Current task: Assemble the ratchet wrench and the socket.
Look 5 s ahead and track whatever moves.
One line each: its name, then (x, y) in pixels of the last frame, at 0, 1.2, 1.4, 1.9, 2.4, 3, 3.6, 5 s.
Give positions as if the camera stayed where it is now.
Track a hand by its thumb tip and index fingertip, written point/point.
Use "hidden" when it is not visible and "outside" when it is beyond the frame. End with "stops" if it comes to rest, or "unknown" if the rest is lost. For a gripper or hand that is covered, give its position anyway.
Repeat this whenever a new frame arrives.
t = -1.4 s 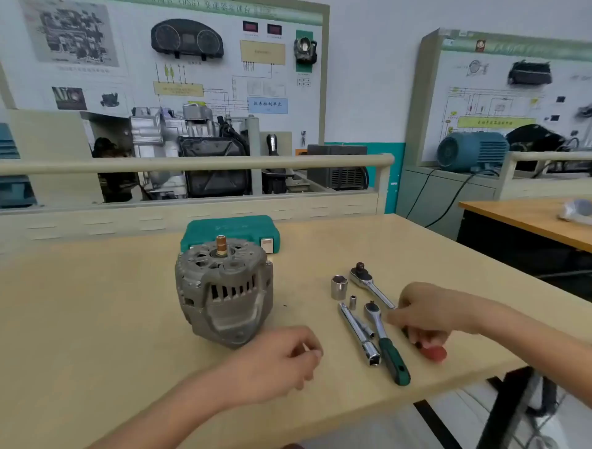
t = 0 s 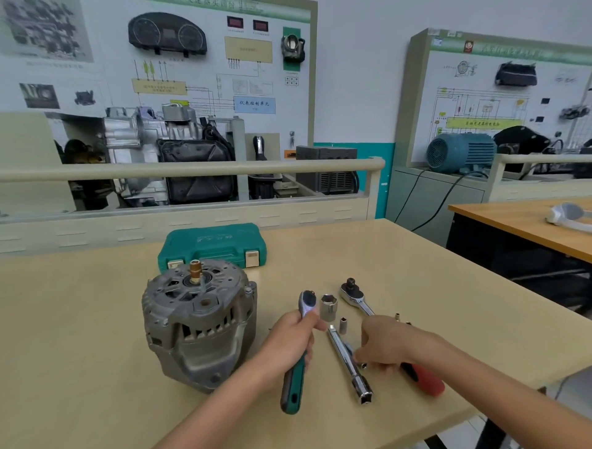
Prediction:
green-handled ratchet wrench: (298, 356) (287, 362) (286, 362) (286, 361) (285, 374) (287, 377) (286, 381) (286, 372)
short chrome extension bar: (352, 352) (326, 306) (321, 306) (317, 307) (311, 304) (305, 319) (307, 320) (307, 297)
small chrome socket: (343, 325) (343, 325) (343, 325) (343, 325) (343, 325) (333, 321) (322, 316) (327, 289)
left hand: (316, 306)/(325, 327) (308, 314)/(306, 314) (310, 314)/(309, 314) (309, 319)/(311, 315) (296, 302)/(303, 318) (295, 319)/(299, 328) (299, 315)/(297, 331) (293, 293)/(291, 316)
right hand: (360, 354)/(370, 357) (325, 311)/(329, 310) (322, 310)/(327, 309) (315, 306)/(324, 309) (348, 302)/(346, 300) (345, 319)/(343, 320) (322, 316)/(319, 316) (320, 286)/(309, 288)

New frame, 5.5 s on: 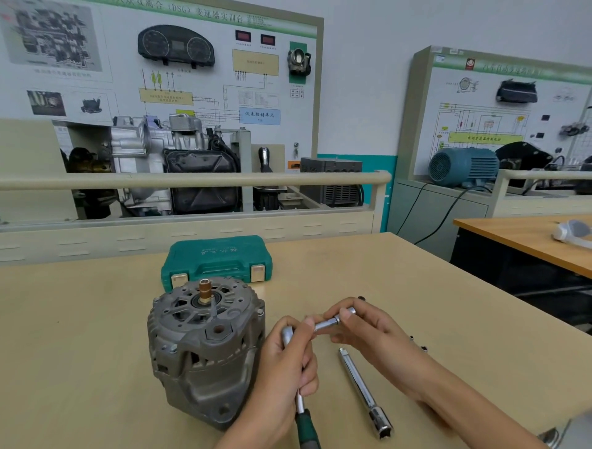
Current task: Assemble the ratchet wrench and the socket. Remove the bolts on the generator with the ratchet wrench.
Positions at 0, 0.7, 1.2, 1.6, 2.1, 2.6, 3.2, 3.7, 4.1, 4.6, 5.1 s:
green-handled ratchet wrench: (300, 405) (298, 395) (295, 385) (339, 372) (322, 320) (326, 300) (291, 279) (259, 261) (227, 258) (262, 262) (263, 270)
short chrome extension bar: (325, 324) (321, 314) (323, 306) (298, 288) (259, 261) (263, 257) (224, 302) (194, 314) (195, 316) hidden hidden
small chrome socket: (347, 314) (343, 306) (345, 299) (317, 291) (281, 280) (244, 269) (211, 327) (191, 340) (192, 342) (189, 347) hidden
gray metal generator (alternator): (206, 349) (206, 349) (206, 349) (206, 349) (206, 349) (205, 355) (211, 343) (200, 350) (207, 348) (204, 352) (199, 360)
left hand: (310, 318)/(303, 342) (307, 309)/(301, 332) (312, 296)/(309, 315) (323, 284)/(335, 279) (269, 244)/(290, 247) (249, 310)/(243, 317) (141, 311)/(165, 310) (158, 309)/(182, 303) (198, 319)/(200, 325) (205, 326)/(206, 331) (194, 326)/(185, 336)
right hand: (339, 309)/(322, 320) (330, 304)/(317, 313) (331, 299)/(316, 305) (324, 284)/(313, 281) (259, 244)/(269, 289) (278, 233)/(273, 255) (219, 263)/(246, 279) (178, 283)/(209, 282) (163, 283)/(187, 293) (163, 264)/(181, 271) (159, 264)/(181, 277)

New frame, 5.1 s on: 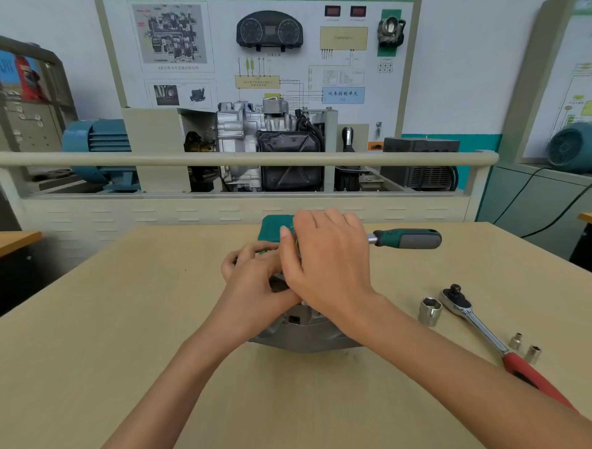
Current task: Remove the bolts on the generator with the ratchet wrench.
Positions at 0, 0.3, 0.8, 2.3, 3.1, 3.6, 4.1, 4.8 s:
green-handled ratchet wrench: (375, 239) (372, 232) (369, 229) (377, 241) (351, 230) (299, 232) (329, 237) (307, 240)
left hand: (306, 282)/(305, 287) (313, 285)/(309, 290) (308, 279)/(314, 277) (306, 281)/(297, 296) (323, 271)/(327, 280) (317, 278)/(310, 276) (288, 280)/(290, 297) (321, 282)/(319, 285)
right hand: (287, 224)/(300, 239) (288, 214)/(299, 242) (295, 212)/(298, 248) (296, 213)/(304, 218) (309, 233)/(304, 255) (296, 224)/(298, 260) (277, 244)/(289, 258) (292, 214)/(295, 255)

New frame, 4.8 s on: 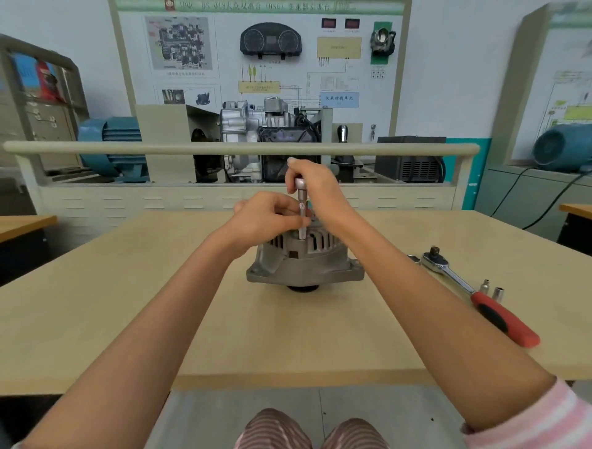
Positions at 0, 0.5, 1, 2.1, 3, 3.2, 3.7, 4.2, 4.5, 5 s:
green-handled ratchet wrench: (300, 180) (305, 180) (355, 187) (349, 179) (308, 176) (347, 177) (320, 172) (287, 179) (280, 175) (335, 171)
left hand: (312, 219)/(310, 222) (312, 219)/(310, 220) (289, 214)/(291, 224) (275, 205)/(288, 219) (310, 222)/(306, 222) (282, 207)/(291, 212) (308, 220)/(301, 223) (309, 222)/(303, 224) (309, 225)/(303, 222) (285, 211)/(294, 208)
right hand: (288, 160)/(289, 190) (294, 168)/(293, 185) (278, 163)/(299, 179) (265, 166)/(291, 179) (299, 152)/(287, 185) (286, 164)/(292, 180) (289, 157)/(289, 189) (291, 150)/(299, 177) (298, 154)/(289, 181) (276, 163)/(281, 180)

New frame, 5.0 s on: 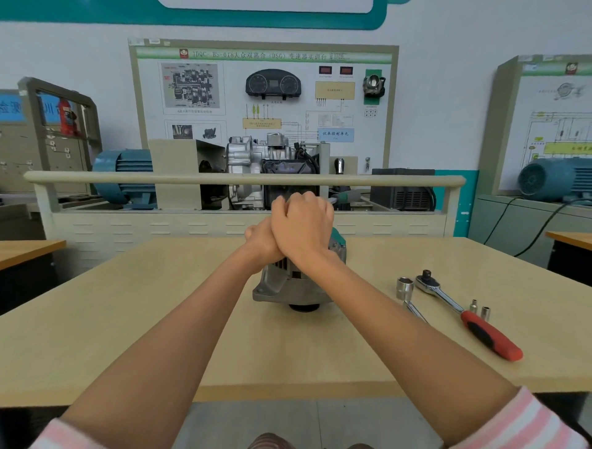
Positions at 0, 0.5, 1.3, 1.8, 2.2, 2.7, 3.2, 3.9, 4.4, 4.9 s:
green-handled ratchet wrench: (333, 200) (338, 200) (328, 204) (297, 205) (355, 216) (327, 201) (296, 200) (336, 201) (300, 204) (331, 203)
left hand: (289, 235)/(298, 232) (291, 235)/(298, 237) (310, 243)/(311, 237) (311, 244)/(306, 241) (283, 231)/(295, 237) (307, 243)/(310, 241) (304, 242)/(303, 241) (301, 239)/(301, 244) (306, 243)/(303, 245) (303, 238)/(303, 247)
right hand: (282, 193)/(286, 207) (290, 205)/(293, 199) (293, 200)/(297, 218) (293, 190)/(292, 209) (292, 202)/(305, 200) (288, 198)/(294, 218) (285, 193)/(286, 217) (279, 189)/(290, 213) (293, 187)/(283, 213) (282, 190)/(286, 220)

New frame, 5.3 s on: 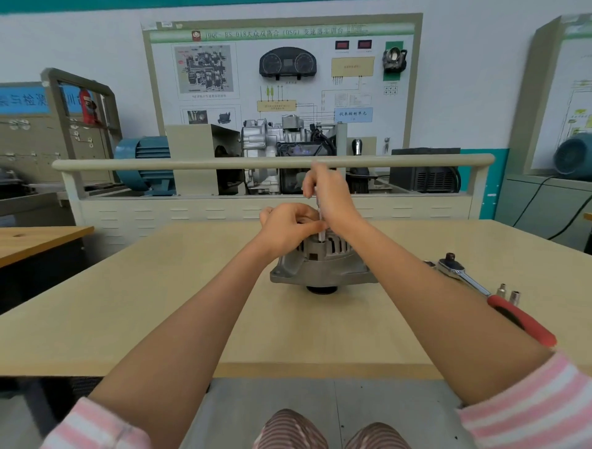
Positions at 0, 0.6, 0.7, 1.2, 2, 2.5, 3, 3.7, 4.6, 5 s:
green-handled ratchet wrench: (322, 185) (349, 181) (323, 186) (312, 190) (349, 182) (301, 186) (349, 182) (316, 186) (365, 186) (306, 187)
left hand: (325, 222)/(321, 227) (316, 220)/(317, 226) (325, 221)/(322, 228) (327, 223)/(320, 227) (313, 222)/(315, 228) (326, 220)/(318, 229) (304, 214)/(310, 217) (328, 217)/(323, 223) (317, 215)/(315, 217) (329, 224)/(318, 230)
right hand: (312, 163)/(308, 194) (290, 171)/(302, 199) (305, 162)/(305, 196) (309, 159)/(303, 188) (302, 166)/(307, 199) (316, 155)/(317, 186) (300, 171)/(308, 185) (308, 166)/(315, 192) (302, 172)/(311, 184) (316, 155)/(313, 192)

